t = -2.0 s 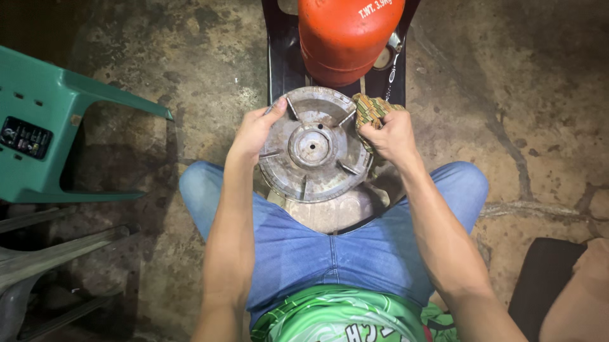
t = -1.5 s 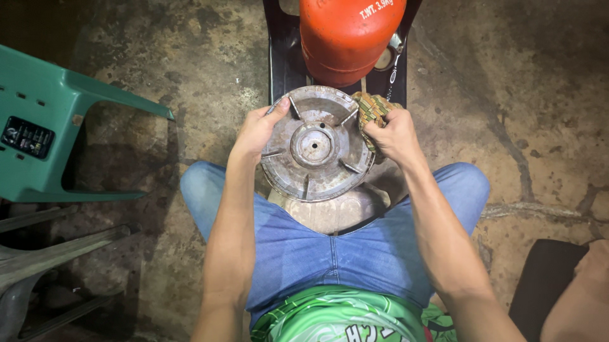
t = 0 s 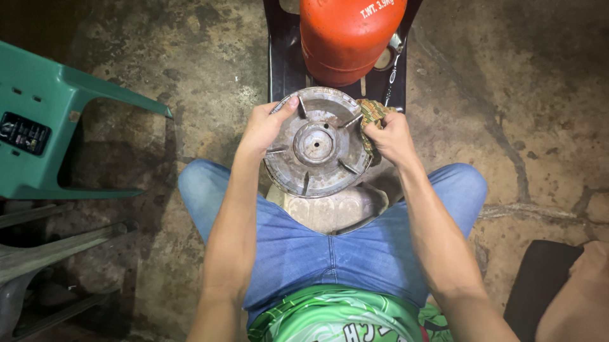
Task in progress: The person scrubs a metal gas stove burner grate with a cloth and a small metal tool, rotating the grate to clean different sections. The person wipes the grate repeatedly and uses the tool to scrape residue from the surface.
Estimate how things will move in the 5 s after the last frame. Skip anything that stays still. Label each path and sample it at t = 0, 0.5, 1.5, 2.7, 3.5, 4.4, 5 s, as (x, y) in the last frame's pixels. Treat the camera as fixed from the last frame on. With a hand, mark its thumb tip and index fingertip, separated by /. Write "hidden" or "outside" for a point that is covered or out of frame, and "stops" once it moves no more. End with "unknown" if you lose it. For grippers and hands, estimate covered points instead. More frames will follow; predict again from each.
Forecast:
yellow and green striped cloth: (372, 116) (368, 127) (368, 125) (365, 125) stops
left hand: (295, 101)/(295, 114) (299, 106)/(295, 118) (300, 102)/(296, 117) (299, 103)/(293, 120) (306, 108)/(296, 125) stops
right hand: (367, 124)/(363, 126) (363, 140)/(355, 129) (365, 131)/(357, 121) (367, 123)/(354, 111) (365, 134)/(359, 128) stops

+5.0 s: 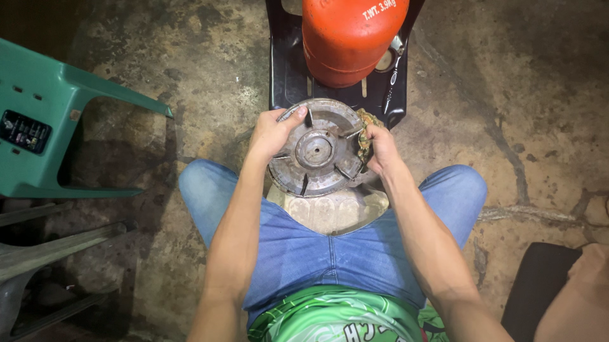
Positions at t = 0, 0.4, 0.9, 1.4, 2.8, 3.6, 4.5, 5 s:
yellow and green striped cloth: (366, 130) (377, 122) (377, 116) (374, 120) (372, 130) (370, 119) stops
left hand: (303, 110)/(296, 125) (283, 109)/(292, 114) (279, 102)/(288, 110) (282, 103)/(289, 112) (282, 99)/(289, 108) (297, 102)/(297, 115) (308, 110)/(299, 127) (305, 106)/(299, 125)
right hand: (362, 133)/(359, 128) (393, 117)/(372, 105) (371, 128)/(365, 125) (369, 129)/(365, 130) (377, 134)/(366, 126) (357, 139)/(360, 126) (365, 140)/(363, 131) (355, 136)/(357, 118)

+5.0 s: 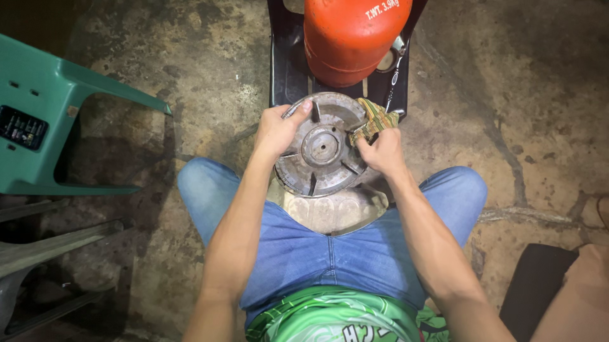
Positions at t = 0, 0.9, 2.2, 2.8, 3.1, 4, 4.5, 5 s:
round metal gas stove burner grate: (323, 146) (324, 144) (333, 110) (340, 89) (339, 84) (337, 80) stops
yellow and green striped cloth: (375, 120) (375, 116) (403, 92) (386, 92) (380, 87) (377, 84) (376, 81) (381, 79)
left hand: (309, 104)/(302, 123) (305, 103)/(301, 118) (312, 86)/(308, 106) (341, 92)/(328, 96) (338, 84)/(326, 91) (332, 86)/(322, 94) (334, 85)/(325, 93) (338, 86)/(325, 99)
right hand: (358, 135)/(361, 116) (362, 132)/(362, 124) (399, 104)/(390, 105) (363, 82)/(358, 97) (362, 74)/(354, 86) (353, 83)/(350, 81) (350, 81)/(352, 76) (352, 76)/(353, 70)

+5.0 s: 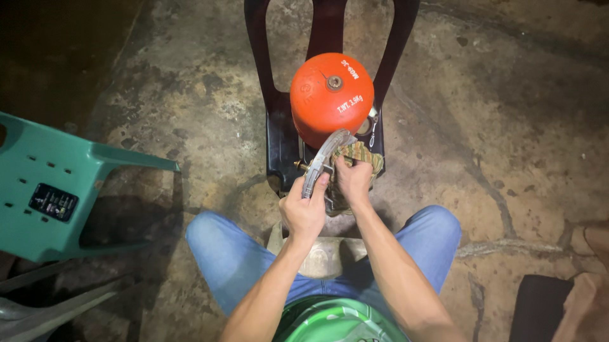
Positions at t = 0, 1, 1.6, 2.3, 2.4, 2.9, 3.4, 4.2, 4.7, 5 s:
round metal gas stove burner grate: (327, 169) (324, 170) (321, 171) (318, 166) (317, 167) (312, 164) (319, 164) (326, 176) (331, 163) (338, 163)
yellow and green striped cloth: (364, 157) (356, 156) (354, 157) (356, 154) (355, 153) (344, 158) (397, 144) (393, 137) (363, 163) (367, 166)
left hand: (325, 176)/(315, 184) (322, 175)/(313, 185) (320, 175)/(310, 186) (319, 176)/(311, 180) (318, 175)/(309, 185) (305, 174)/(298, 181) (266, 174)/(279, 172) (300, 157)/(296, 180) (322, 145)/(318, 161) (324, 143)/(320, 162)
right hand: (339, 156)/(339, 149) (336, 156)/(337, 151) (333, 156)/(334, 149) (334, 154)/(333, 151) (333, 153)/(334, 151) (336, 154)/(336, 148) (381, 151)/(369, 141) (410, 134)/(406, 134) (330, 180)/(333, 174) (337, 180)/(337, 177)

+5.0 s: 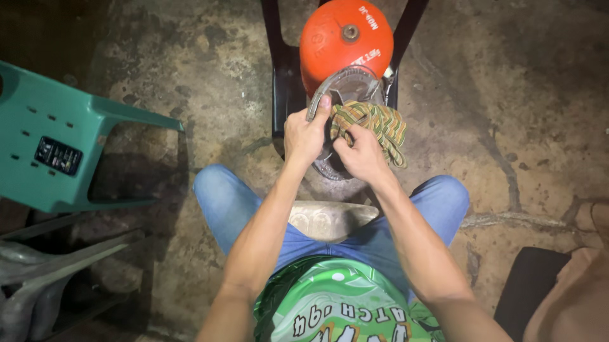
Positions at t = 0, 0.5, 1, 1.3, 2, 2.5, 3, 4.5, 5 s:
yellow and green striped cloth: (373, 125) (374, 127) (374, 126) (371, 127) (369, 126) (355, 135) (361, 131) stops
left hand: (328, 98)/(324, 121) (328, 98)/(323, 126) (329, 98)/(324, 125) (325, 99)/(319, 127) (324, 97)/(316, 126) (317, 97)/(307, 123) (319, 98)/(313, 123) (313, 97)/(309, 121) (316, 101)/(311, 128)
right hand: (341, 140)/(341, 137) (341, 145)/(345, 143) (344, 144)/(343, 135) (336, 147)/(342, 145) (337, 151)/(346, 149) (330, 165)/(337, 162) (334, 155)/(343, 147) (331, 156)/(337, 152) (330, 156)/(340, 151)

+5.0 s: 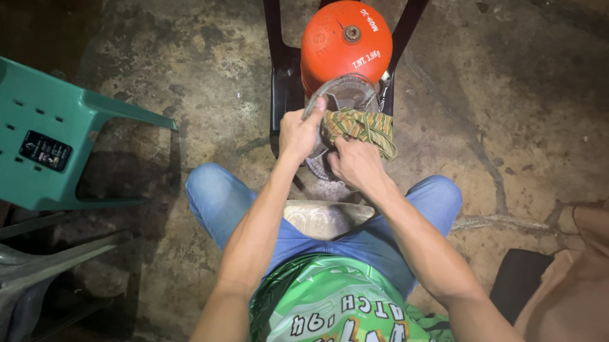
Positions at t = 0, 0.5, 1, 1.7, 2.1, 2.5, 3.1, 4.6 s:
round metal gas stove burner grate: (338, 125) (339, 125) (344, 128) (346, 132) (339, 130) (329, 126) (328, 134) (313, 130)
yellow and green striped cloth: (362, 129) (369, 134) (369, 131) (362, 147) (363, 128) (356, 114) (345, 148) (350, 121)
left hand: (321, 100)/(315, 128) (306, 98)/(314, 123) (346, 107)/(342, 123) (356, 113)/(340, 130) (348, 120)/(338, 123) (341, 125)/(334, 126) (338, 136)/(328, 140) (316, 121)/(302, 126)
right hand: (333, 155)/(342, 151) (368, 112)/(367, 99) (350, 103)/(359, 108) (353, 104)/(363, 113) (385, 92)/(370, 93) (349, 120)/(354, 96) (335, 123)/(335, 118) (395, 73)/(376, 75)

